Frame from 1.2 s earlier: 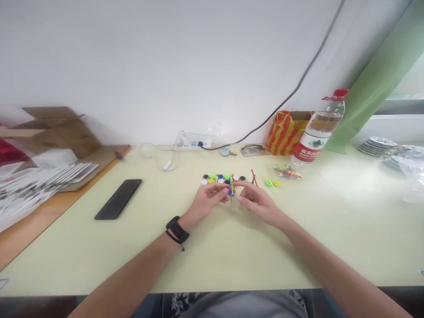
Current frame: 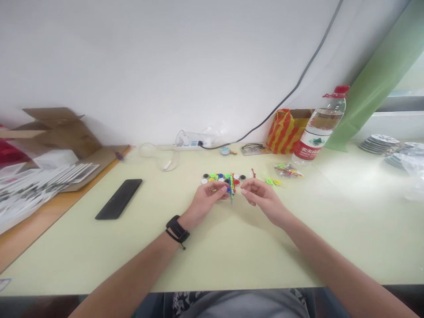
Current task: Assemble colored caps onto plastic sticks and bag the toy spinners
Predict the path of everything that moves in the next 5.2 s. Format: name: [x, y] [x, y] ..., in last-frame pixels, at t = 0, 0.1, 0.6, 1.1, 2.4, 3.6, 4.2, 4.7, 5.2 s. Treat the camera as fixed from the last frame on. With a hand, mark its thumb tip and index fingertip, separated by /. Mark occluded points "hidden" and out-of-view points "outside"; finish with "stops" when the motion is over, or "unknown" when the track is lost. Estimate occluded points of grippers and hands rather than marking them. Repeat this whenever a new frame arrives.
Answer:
right hand: [243, 191]/[242, 191] [247, 187]/[245, 189] [251, 182]/[255, 191] [259, 190]/[264, 198] [252, 181]/[259, 188] [240, 191]/[254, 168] [240, 191]/[244, 193] [239, 195]/[237, 184] [244, 189]/[255, 210]

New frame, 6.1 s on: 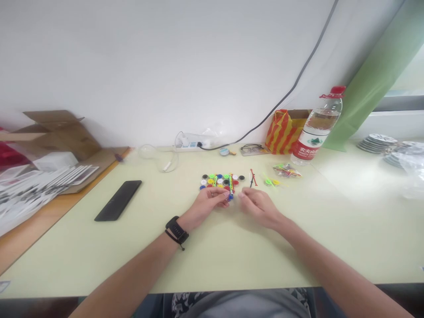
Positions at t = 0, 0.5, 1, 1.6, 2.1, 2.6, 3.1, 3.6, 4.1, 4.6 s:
right hand: [239, 196]/[240, 207] [235, 202]/[235, 198] [238, 193]/[235, 188] [235, 201]/[235, 196] [247, 188]/[257, 213] [234, 198]/[235, 196] [239, 194]/[239, 203] [235, 199]/[236, 195] [238, 193]/[237, 182] [234, 198]/[238, 197]

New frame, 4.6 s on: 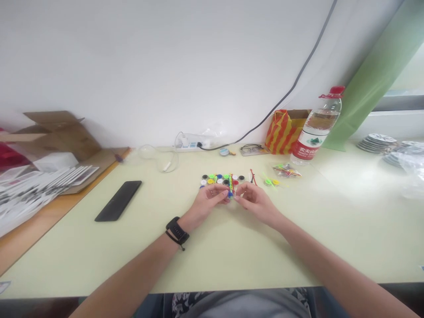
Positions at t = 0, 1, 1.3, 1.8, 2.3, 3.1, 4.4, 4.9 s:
blue stick spinner with blue cap: [231, 194] [230, 195] [231, 196] [231, 195] [231, 196] hidden [286, 186] [286, 186]
left hand: [230, 193]/[230, 189] [230, 192]/[230, 189] [231, 194]/[231, 190] [230, 193]/[230, 190] [232, 195]/[231, 193] [234, 198]/[233, 198] stops
right hand: [234, 198]/[238, 197] [236, 195]/[242, 201] [234, 201]/[234, 199] [243, 188]/[237, 203] [234, 199]/[234, 196] [274, 186]/[274, 186] [260, 190]/[253, 184] [263, 189]/[256, 178]

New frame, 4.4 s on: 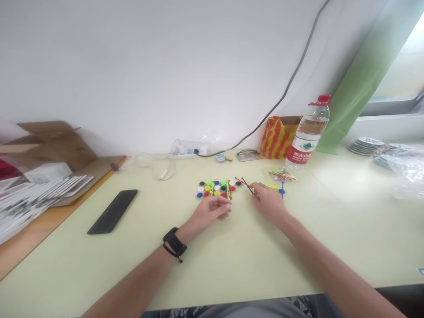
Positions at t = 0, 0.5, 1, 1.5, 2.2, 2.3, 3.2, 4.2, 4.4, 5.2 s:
black plastic stick: [248, 185] [249, 184] [249, 184] [249, 190] [250, 188] [250, 189] [230, 200] [226, 204] [229, 200] [232, 207]
black round cap: [238, 183] [238, 183] [238, 183] [238, 183] [238, 183] [241, 187] [228, 210] [224, 199] [224, 199] [230, 202]
left hand: [233, 206]/[231, 207] [234, 207]/[231, 207] [234, 208]/[231, 208] [234, 208]/[233, 208] [235, 209]/[233, 209] [234, 208]/[233, 209] [236, 216]/[233, 208] [229, 203]/[221, 199] [228, 204]/[224, 194] [230, 204]/[230, 198]
right hand: [257, 196]/[250, 189] [261, 195]/[254, 183] [255, 192]/[253, 194] [256, 194]/[253, 196] [256, 193]/[252, 198] [255, 194]/[253, 196] [243, 201]/[236, 204] [231, 209]/[227, 201] [233, 200]/[229, 197] [243, 191]/[242, 190]

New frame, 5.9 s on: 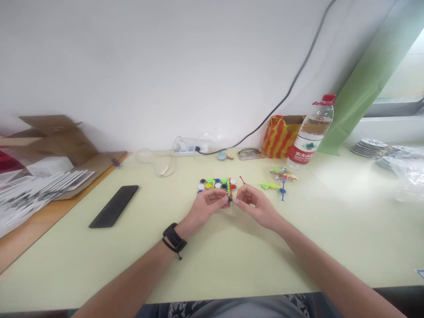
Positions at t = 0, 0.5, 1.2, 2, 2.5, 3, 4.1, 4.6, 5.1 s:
right hand: [235, 201]/[239, 202] [238, 202]/[237, 179] [234, 206]/[234, 202] [235, 204]/[238, 203] [236, 203]/[234, 184] [240, 192]/[255, 215] [236, 196]/[251, 213] [234, 200]/[232, 197] [240, 191]/[250, 216]

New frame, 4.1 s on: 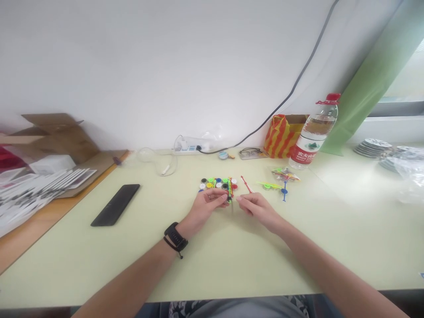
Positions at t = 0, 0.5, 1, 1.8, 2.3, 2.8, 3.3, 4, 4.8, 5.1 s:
black plastic stick: [231, 201] [230, 200] [230, 201] [229, 200] [230, 203] [236, 207] [269, 178] [273, 188] stops
black round cap: [229, 199] [229, 198] [229, 198] [229, 198] [231, 201] [235, 204] hidden hidden [273, 191] hidden
left hand: [228, 196]/[228, 193] [229, 197]/[228, 193] [229, 196]/[228, 193] [228, 196]/[227, 194] [231, 199]/[230, 197] [234, 205]/[233, 201] [235, 204]/[234, 203] [235, 206]/[236, 206] [230, 199]/[234, 213] [230, 200]/[233, 211]
right hand: [237, 196]/[251, 213] [235, 200]/[233, 197] [241, 191]/[251, 216] [238, 198]/[234, 192] [233, 204]/[235, 204] [235, 200]/[236, 203] [269, 184]/[266, 178] [250, 198]/[245, 192] [245, 200]/[240, 192] [249, 192]/[243, 191]

